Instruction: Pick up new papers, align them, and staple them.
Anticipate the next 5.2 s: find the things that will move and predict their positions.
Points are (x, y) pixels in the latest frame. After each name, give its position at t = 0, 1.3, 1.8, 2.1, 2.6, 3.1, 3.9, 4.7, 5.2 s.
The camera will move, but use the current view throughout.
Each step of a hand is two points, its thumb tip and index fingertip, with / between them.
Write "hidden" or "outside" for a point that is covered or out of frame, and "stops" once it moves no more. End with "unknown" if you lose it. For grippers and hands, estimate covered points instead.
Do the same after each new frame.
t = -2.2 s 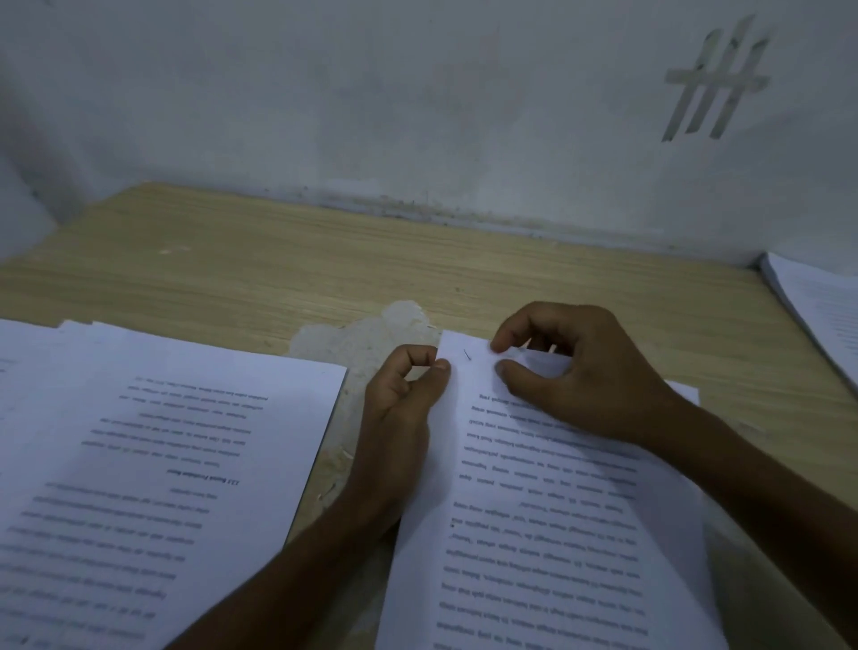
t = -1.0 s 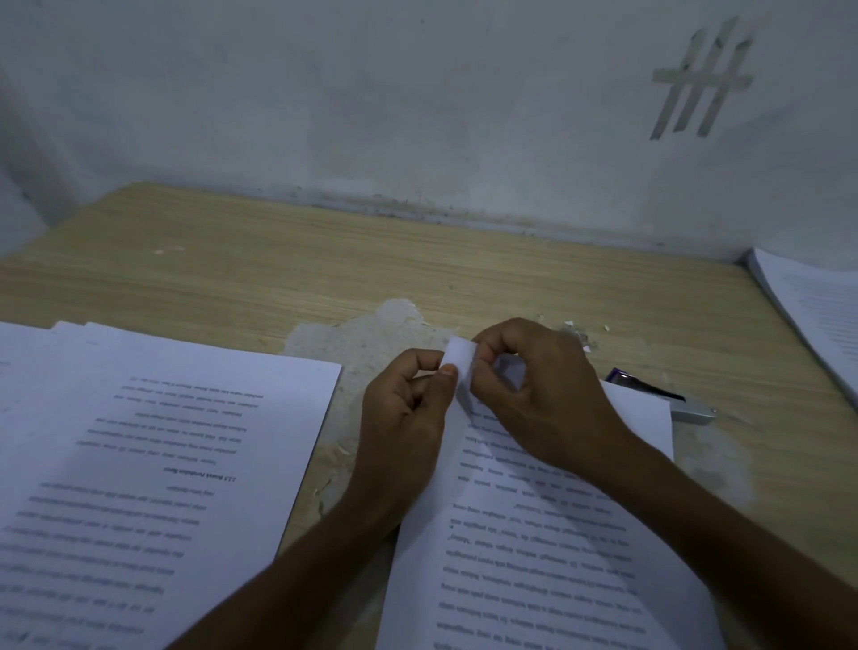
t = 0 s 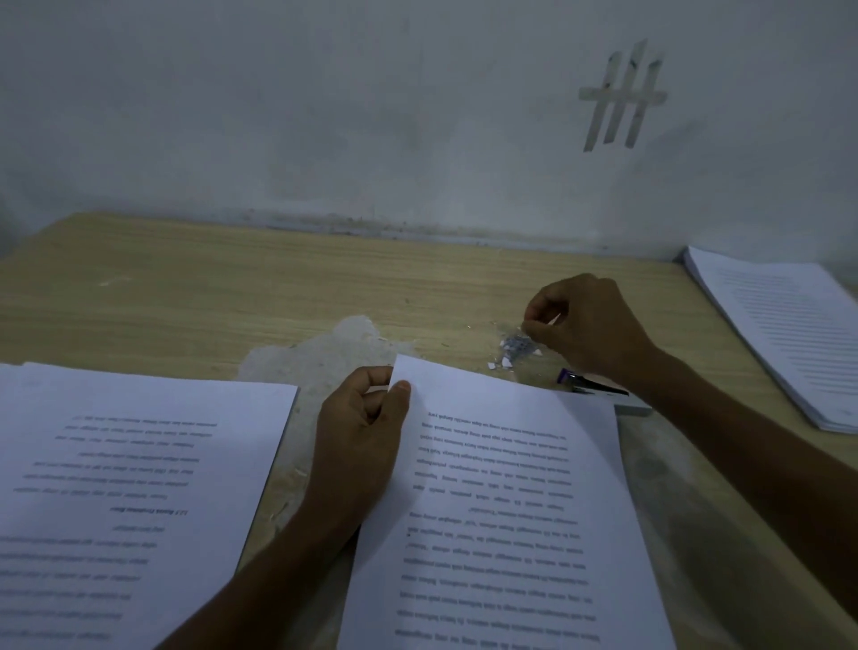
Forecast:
set of printed white sheets: (500, 523) (483, 534) (474, 540) (475, 550) (479, 543) (490, 554) (489, 550) (507, 521) (493, 470)
purple and metal stapler: (603, 393) (477, 351) (440, 374) (441, 377) (522, 336) (596, 373) hidden hidden hidden
left hand: (403, 379)/(411, 375) (411, 382)/(415, 391) (406, 386)/(412, 391) (410, 386)/(416, 393) (401, 386)/(403, 380) (397, 390)/(405, 387) (405, 400)/(415, 403) (425, 395)/(406, 345) (396, 375)/(406, 355)
right hand: (528, 325)/(523, 325) (449, 396)/(433, 347) (405, 419)/(407, 394) (402, 412)/(403, 404) (492, 373)/(487, 336) (592, 374)/(572, 343) (470, 392)/(460, 378) (474, 357)/(472, 341) (545, 292)/(617, 235)

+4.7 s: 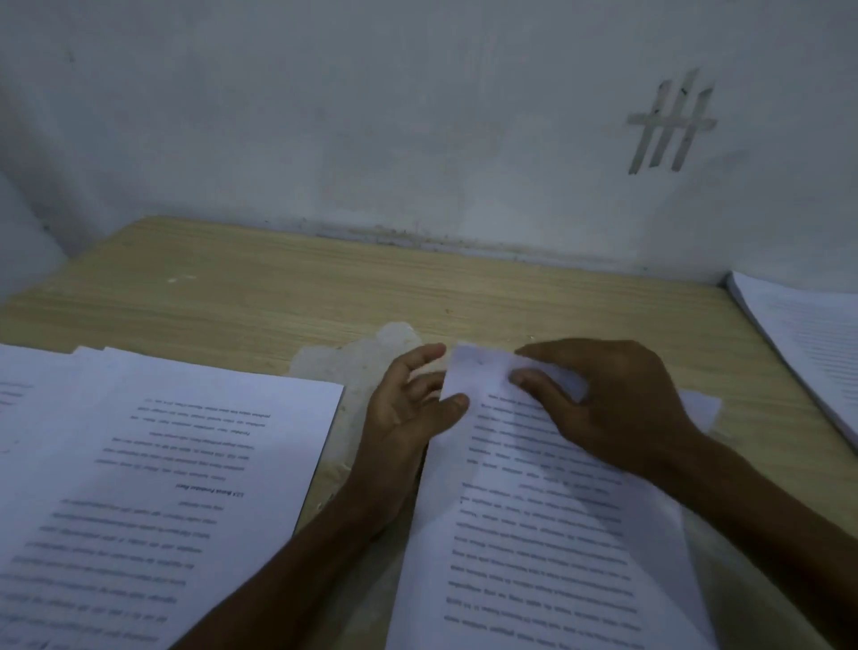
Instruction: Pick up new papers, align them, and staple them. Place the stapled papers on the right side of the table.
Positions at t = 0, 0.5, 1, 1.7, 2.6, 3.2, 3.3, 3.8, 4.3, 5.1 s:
set of printed white sheets: (552, 523) (534, 473) (538, 464) (848, 398) (851, 380) (831, 351) stops
set of printed white sheets: (161, 496) (161, 496) (161, 496) (161, 496) (161, 496) (161, 496) (161, 496) (110, 552) (131, 531) (656, 341)
left hand: (470, 400)/(451, 353) (440, 380)/(450, 362) (452, 388)/(455, 362) (754, 321)/(746, 315) (761, 322)/(755, 320) (504, 292)/(508, 297) (417, 309)/(420, 303) (230, 402)/(198, 354) (204, 374)/(144, 325) (425, 231)/(443, 200)
right hand: (519, 367)/(515, 352) (591, 309)/(662, 258) (605, 438)/(608, 417) outside outside (618, 325)/(624, 311) (534, 339)/(539, 321) (261, 414)/(300, 363) (297, 365)/(305, 358) (686, 291)/(708, 268)

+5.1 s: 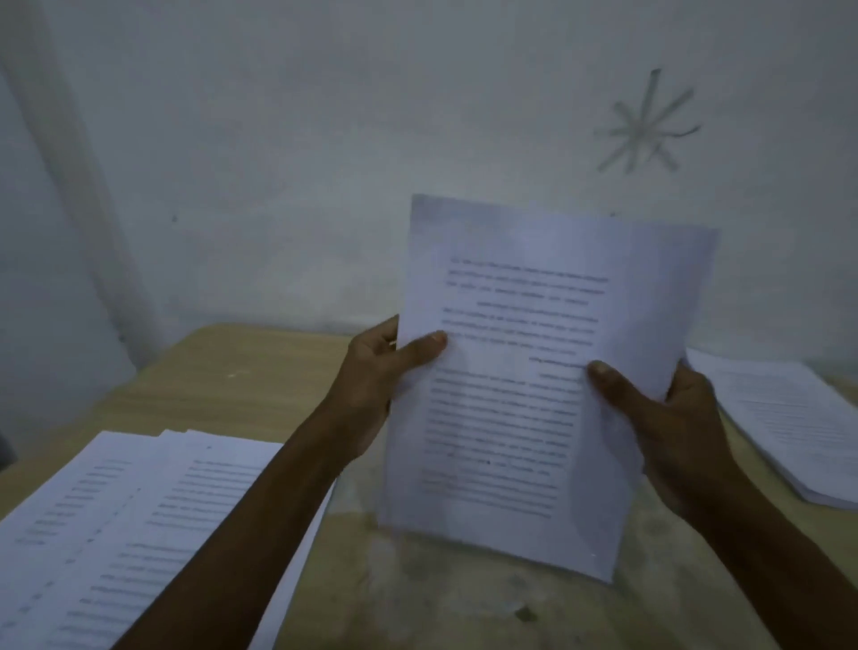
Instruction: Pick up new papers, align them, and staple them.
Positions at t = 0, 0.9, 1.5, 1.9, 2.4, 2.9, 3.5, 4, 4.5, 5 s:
set of printed white sheets: (530, 382) (588, 452) (534, 522) (528, 517) (529, 505) (512, 493) (509, 501) (507, 505) (515, 510) (511, 517)
purple and metal stapler: (616, 463) (616, 463) (616, 463) (621, 449) (535, 402) (500, 420) (494, 421) (495, 423) stops
left hand: (440, 337)/(448, 317) (497, 446)/(509, 435) (459, 447)/(464, 436) (465, 455)/(475, 444) (476, 437)/(489, 441) (475, 442)/(486, 455) (476, 431)/(483, 467) (472, 436)/(482, 470) (471, 437)/(487, 456) (469, 439)/(477, 473)
right hand: (594, 365)/(604, 351) (628, 468)/(623, 442) (628, 482)/(625, 429) (611, 458)/(596, 429) (514, 422)/(501, 396) (471, 443)/(463, 427) (467, 434)/(478, 440) (468, 436)/(497, 439) (473, 452)/(470, 444) (476, 455)/(465, 446)

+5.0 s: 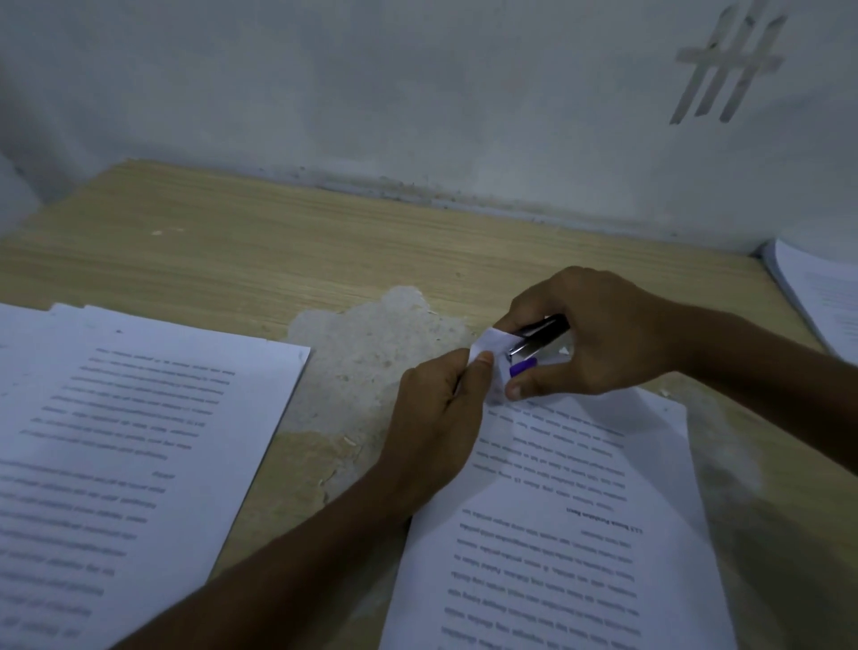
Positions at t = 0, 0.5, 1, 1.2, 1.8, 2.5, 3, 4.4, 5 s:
set of printed white sheets: (556, 516) (562, 509) (563, 515) (564, 514) (587, 523) (596, 520) (566, 502) (563, 506) (559, 503)
purple and metal stapler: (536, 343) (562, 324) (672, 363) (668, 368) hidden hidden (741, 377) stops
left hand: (482, 352)/(487, 396) (477, 345)/(482, 387) (485, 351)/(490, 333) (479, 344)/(484, 344) (476, 365)/(493, 362) (478, 356)/(482, 353) (466, 345)/(490, 347) (473, 345)/(497, 351) (476, 352)/(494, 347)
right hand: (495, 386)/(475, 363) (530, 340)/(511, 334) (640, 383)/(638, 345) (640, 388)/(634, 342) (571, 361)/(565, 359) (569, 358)/(560, 343) (549, 351)/(550, 331) (522, 324)/(519, 324) (589, 307)/(596, 323)

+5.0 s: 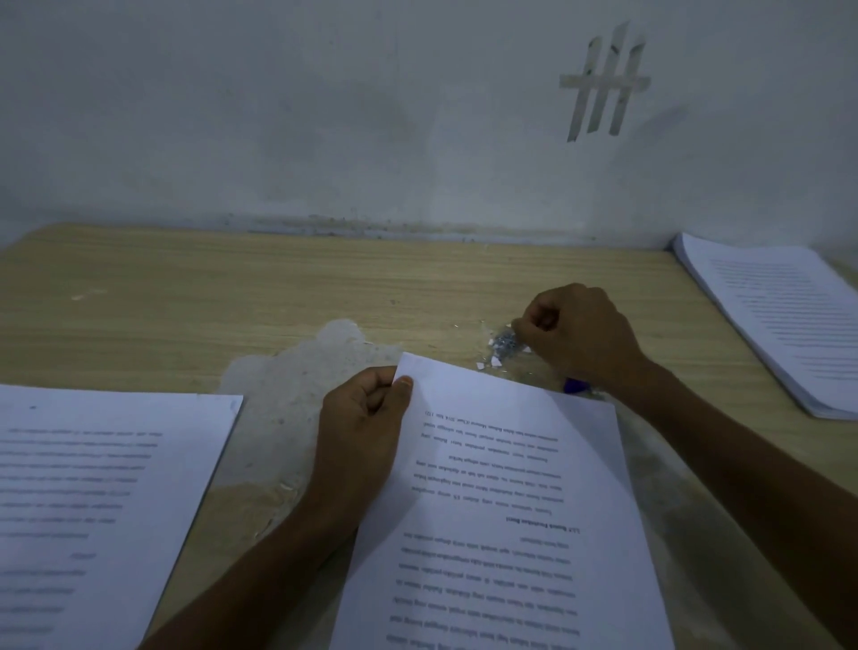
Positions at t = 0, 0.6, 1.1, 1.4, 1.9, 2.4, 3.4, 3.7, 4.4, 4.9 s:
set of printed white sheets: (499, 516) (503, 523) (505, 524) (501, 534) (477, 540) (461, 535) (472, 553) (474, 549) (483, 550) (492, 543)
purple and metal stapler: (579, 385) (579, 385) (595, 368) (595, 371) (474, 348) (446, 351) (455, 339) (545, 307) (597, 370) (597, 370)
left hand: (406, 378)/(422, 371) (399, 374)/(411, 365) (395, 375)/(406, 366) (401, 378)/(418, 374) (400, 378)/(411, 367) (402, 377)/(405, 372) (398, 377)/(403, 379) (390, 375)/(393, 353) (385, 381)/(394, 377) (389, 380)/(395, 386)
right hand: (514, 319)/(522, 333) (530, 319)/(528, 325) (580, 373)/(557, 340) (586, 393)/(564, 344) (440, 388)/(427, 340) (408, 399)/(396, 347) (420, 379)/(411, 344) (504, 342)/(512, 311) (533, 320)/(529, 297) (517, 384)/(484, 348)

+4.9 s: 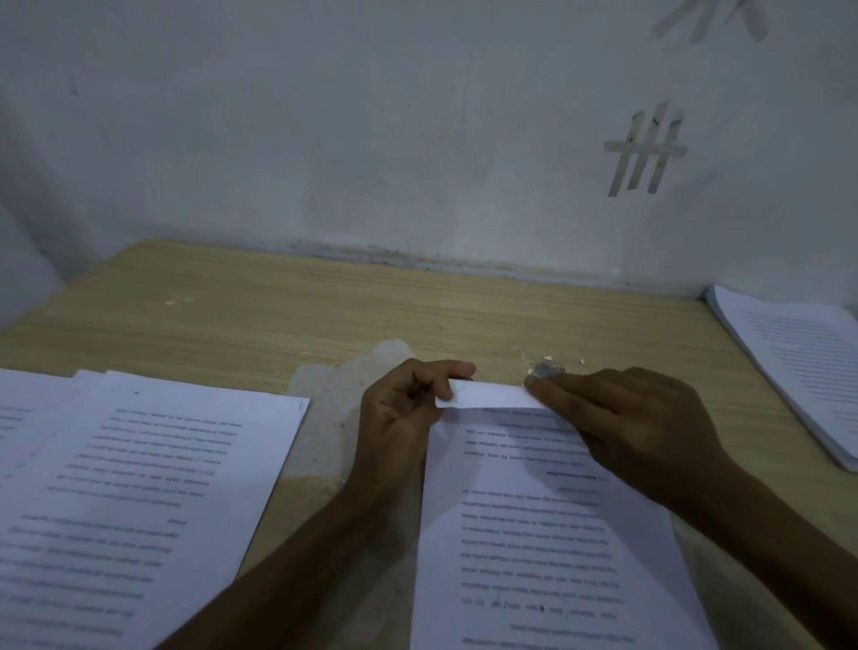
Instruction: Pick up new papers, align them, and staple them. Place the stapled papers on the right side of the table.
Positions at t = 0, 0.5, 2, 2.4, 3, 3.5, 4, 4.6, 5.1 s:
set of printed white sheets: (550, 529) (555, 537) outside outside (851, 382) (812, 351) stops
set of printed white sheets: (134, 512) (134, 512) (134, 512) (134, 512) (134, 512) (134, 512) (83, 558) (167, 533) (358, 299)
left hand: (447, 394)/(454, 399) (456, 401)/(464, 404) (749, 356)/(747, 348) (785, 360)/(764, 350) (745, 333)/(761, 326) (504, 311)/(514, 295) (108, 392)/(96, 363) (133, 375)/(129, 361) (268, 228)/(285, 207)
right hand: (561, 407)/(534, 372) (564, 409)/(542, 381) outside outside outside (637, 329)/(642, 318) (224, 411)/(279, 364) (286, 403)/(297, 375) (467, 304)/(482, 268)

